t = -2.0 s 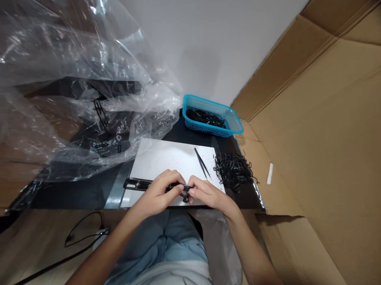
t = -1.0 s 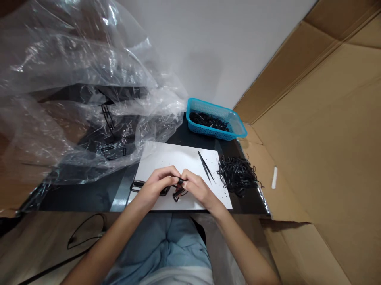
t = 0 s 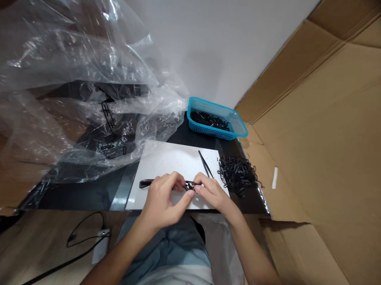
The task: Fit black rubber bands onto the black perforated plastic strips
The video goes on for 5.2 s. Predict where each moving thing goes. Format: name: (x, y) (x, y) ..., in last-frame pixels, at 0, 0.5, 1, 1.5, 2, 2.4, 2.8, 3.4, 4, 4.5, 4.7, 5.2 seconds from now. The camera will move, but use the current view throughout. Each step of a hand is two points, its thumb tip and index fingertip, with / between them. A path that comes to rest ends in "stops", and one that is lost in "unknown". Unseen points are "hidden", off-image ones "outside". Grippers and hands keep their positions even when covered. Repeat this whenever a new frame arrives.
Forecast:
black perforated strip: (177, 185) (177, 187) (177, 182) (174, 183) (172, 180) (162, 181) (161, 181) (152, 181) (155, 181) (149, 182) (145, 182) (160, 184)
small black rubber piece: hidden hidden (177, 192) (183, 201) hidden hidden hidden hidden hidden hidden hidden hidden
left hand: (192, 191)/(185, 188) (175, 185)/(175, 191) (171, 195)/(175, 194) (181, 202)/(182, 201) (147, 183)/(149, 175) (133, 182)/(132, 182) (151, 185)/(153, 181) (184, 181)/(188, 182) (191, 187)/(191, 192) (187, 184)/(185, 189) (183, 183)/(180, 189) (182, 181)/(180, 175)
right hand: (194, 187)/(196, 192) (199, 183)/(199, 188) (198, 182)/(194, 183) (187, 200)/(185, 206) (250, 117)/(253, 117) (207, 176)/(207, 177) (194, 187)/(193, 186) (195, 184)/(193, 187) (194, 190)/(196, 194) (187, 189)/(189, 191) (184, 188)/(185, 190) (185, 182)/(187, 184)

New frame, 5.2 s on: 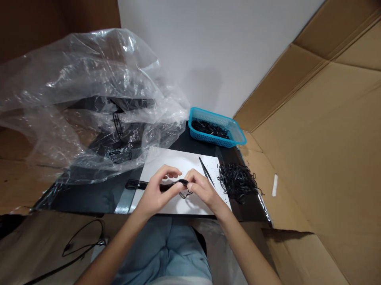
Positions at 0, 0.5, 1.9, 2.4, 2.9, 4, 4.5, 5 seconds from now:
black perforated strip: (163, 187) (167, 187) (167, 189) (176, 189) (169, 192) (167, 199) (168, 199) (162, 198)
left hand: (183, 184)/(182, 178) (160, 171)/(163, 171) (156, 184)/(160, 180) (173, 189)/(176, 188) (178, 189)/(177, 193) (178, 190)/(177, 195) (178, 192)/(178, 195) (171, 186)/(172, 189)
right hand: (186, 185)/(188, 187) (199, 185)/(198, 189) (188, 172)/(187, 171) (183, 191)/(182, 192) (183, 192)/(182, 191) (179, 192)/(181, 195) (181, 193)/(182, 196) (176, 186)/(177, 190)

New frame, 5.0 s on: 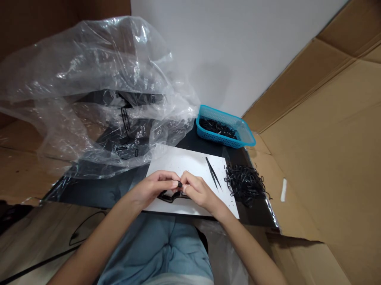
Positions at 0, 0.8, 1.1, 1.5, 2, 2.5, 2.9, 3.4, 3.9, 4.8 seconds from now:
black perforated strip: (170, 197) (175, 189) (179, 190) (175, 189) (177, 190) (173, 192) (174, 190) (174, 193) (184, 194) (174, 195)
small black rubber piece: hidden (164, 174) (174, 183) (187, 190) (325, 148) hidden hidden hidden hidden hidden
left hand: (179, 185)/(179, 189) (161, 172)/(163, 174) (169, 183)/(173, 181) (181, 190)/(184, 190) (154, 185)/(155, 181) (145, 192)/(150, 186) (143, 196)/(143, 193) (139, 196)/(142, 189) (181, 193)/(182, 192) (185, 196)/(185, 195)
right hand: (183, 186)/(184, 190) (194, 187)/(196, 194) (197, 180)/(196, 176) (189, 192)/(186, 199) (314, 153)/(311, 155) (201, 181)/(205, 180) (211, 191)/(210, 193) (207, 193)/(207, 189) (191, 190)/(191, 195) (189, 195)/(192, 201)

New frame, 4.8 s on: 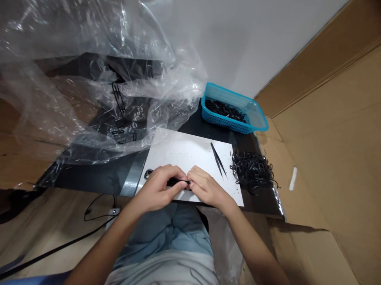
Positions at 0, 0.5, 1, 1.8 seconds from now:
small black rubber piece: hidden hidden (161, 170) (178, 187)
left hand: (185, 183)/(185, 182) (188, 182)/(186, 172) (157, 167)/(160, 170) (169, 184)/(172, 187)
right hand: (190, 182)/(193, 189) (191, 177)/(191, 185) (194, 174)/(192, 179) (184, 184)/(182, 194)

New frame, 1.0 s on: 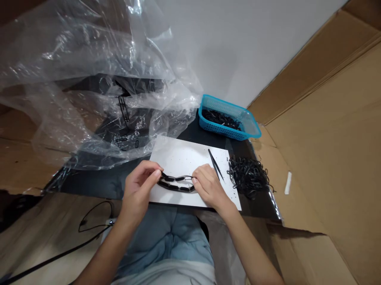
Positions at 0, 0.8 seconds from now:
small black rubber piece: (163, 174) (178, 189)
left hand: (160, 171)/(162, 174) (171, 187)/(173, 190)
right hand: (193, 178)/(191, 183) (184, 186)/(183, 195)

